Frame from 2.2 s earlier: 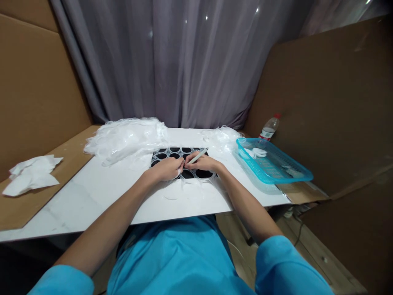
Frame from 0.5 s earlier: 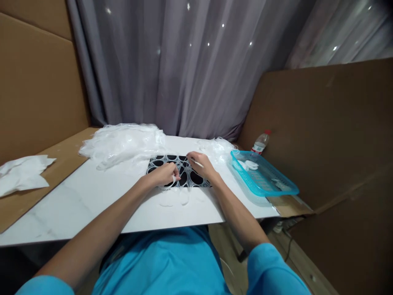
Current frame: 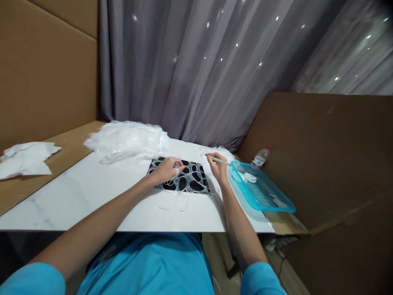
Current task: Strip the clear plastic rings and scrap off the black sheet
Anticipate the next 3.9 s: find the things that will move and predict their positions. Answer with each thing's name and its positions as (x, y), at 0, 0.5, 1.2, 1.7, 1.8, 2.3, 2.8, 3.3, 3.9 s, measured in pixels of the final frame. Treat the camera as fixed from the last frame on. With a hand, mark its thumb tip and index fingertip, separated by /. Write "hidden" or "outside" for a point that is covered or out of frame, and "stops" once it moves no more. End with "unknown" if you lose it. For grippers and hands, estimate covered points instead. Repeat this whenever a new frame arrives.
pale green pen-shaped craft knife: (220, 161) (207, 165) (188, 178) (191, 177) (191, 177) (192, 175) (180, 169) (180, 171) (179, 172)
bunch of clear plastic rings: (176, 170) (176, 170) (164, 158) (168, 169) (165, 167) (159, 167) (144, 175) (148, 179) (139, 178)
left hand: (185, 167)/(182, 170) (185, 164)/(183, 167) (174, 144)/(172, 155) (184, 156)/(175, 173) (180, 153)/(174, 169) (172, 161)/(165, 166) (158, 165)/(151, 171) (163, 181)/(158, 184) (155, 182)/(151, 181)
right hand: (209, 156)/(207, 157) (191, 169)/(191, 170) (176, 187)/(176, 187) (179, 189)/(178, 188) (179, 188)/(178, 188) (181, 188)/(180, 187) (167, 179)/(167, 179) (167, 184)/(169, 184) (163, 180)/(165, 182)

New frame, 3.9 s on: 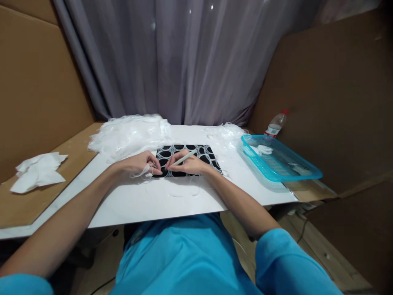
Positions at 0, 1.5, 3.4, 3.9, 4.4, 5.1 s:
pale green pen-shaped craft knife: (184, 158) (181, 158) (177, 169) (185, 154) (214, 139) (186, 153)
left hand: (162, 172)/(159, 172) (161, 170)/(163, 170) (157, 171)/(160, 171) (158, 172)/(161, 172) (157, 170)/(162, 170) (167, 157)/(164, 155)
right hand: (169, 169)/(171, 170) (167, 166)/(167, 166) (167, 168)/(165, 170) (174, 150)/(173, 152) (199, 132)/(200, 135) (167, 160)/(169, 161)

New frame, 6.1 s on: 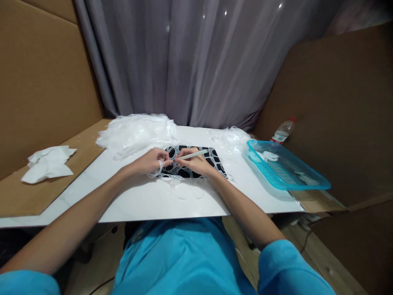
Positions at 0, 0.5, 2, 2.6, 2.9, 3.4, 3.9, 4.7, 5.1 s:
pale green pen-shaped craft knife: (192, 155) (193, 156) (187, 160) (188, 160) (187, 162) (187, 163) (187, 162) (195, 154) (197, 152)
left hand: (173, 165)/(167, 165) (168, 164)/(161, 164) (171, 164)/(165, 170) (171, 166)/(163, 170) (170, 166)/(163, 171) (170, 167)/(163, 171) (170, 167)/(163, 171) (168, 157)/(163, 165) (164, 149)/(165, 157)
right hand: (175, 160)/(177, 162) (175, 161)/(177, 163) (175, 166)/(177, 168) (175, 167)/(177, 168) (175, 167)/(176, 169) (174, 168)/(174, 169) (174, 168)/(175, 169) (180, 158)/(180, 160) (186, 164)/(187, 165)

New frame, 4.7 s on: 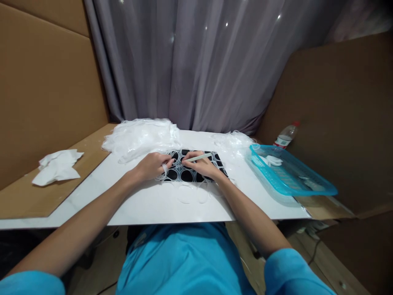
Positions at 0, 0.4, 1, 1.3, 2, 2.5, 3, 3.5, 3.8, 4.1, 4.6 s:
bunch of clear plastic rings: (164, 171) (160, 170) (163, 168) (159, 166) (153, 165) (149, 164) (146, 163) (149, 157) (143, 156) (147, 162) (159, 173)
left hand: (172, 161)/(166, 169) (168, 153)/(169, 161) (173, 154)/(176, 157) (168, 150)/(171, 151) (171, 157)/(164, 165) unknown
right hand: (183, 162)/(183, 164) (189, 168)/(190, 169) (189, 170)/(191, 170) (188, 170)/(191, 170) (188, 170)/(189, 171) stops

